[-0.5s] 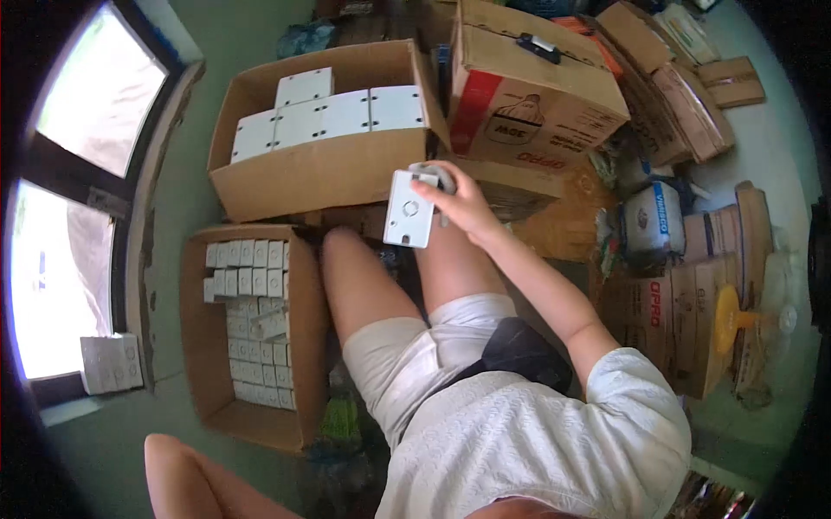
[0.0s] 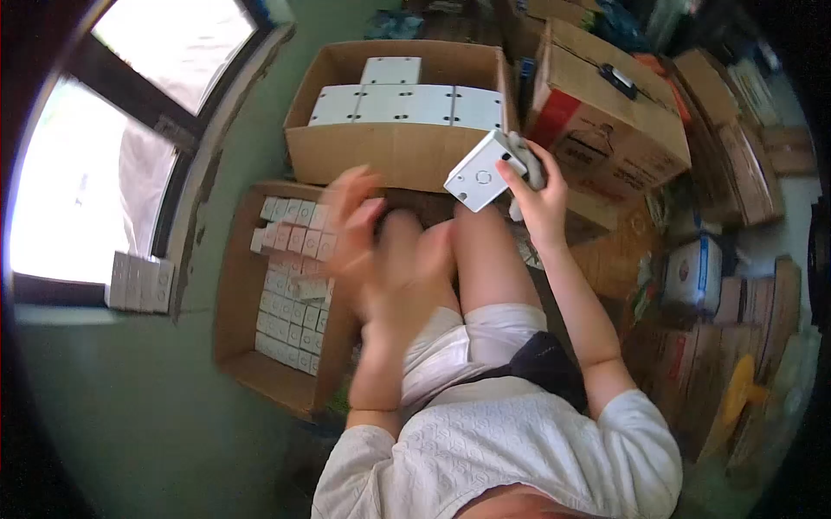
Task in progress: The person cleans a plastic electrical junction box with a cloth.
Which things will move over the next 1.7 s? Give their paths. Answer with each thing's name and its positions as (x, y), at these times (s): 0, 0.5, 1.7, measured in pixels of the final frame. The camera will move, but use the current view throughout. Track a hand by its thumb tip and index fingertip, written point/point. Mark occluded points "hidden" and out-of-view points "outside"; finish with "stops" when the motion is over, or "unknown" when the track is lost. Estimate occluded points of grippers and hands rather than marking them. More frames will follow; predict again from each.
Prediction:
white plastic junction box: (483, 171) (469, 182) (496, 175)
gray cloth: (528, 166) (487, 176) (547, 153)
left hand: (453, 221)/(391, 183) (471, 204)/(447, 158) (488, 213)/(462, 186)
right hand: (500, 167)/(518, 146) (494, 202)/(486, 156) (533, 162)/(540, 135)

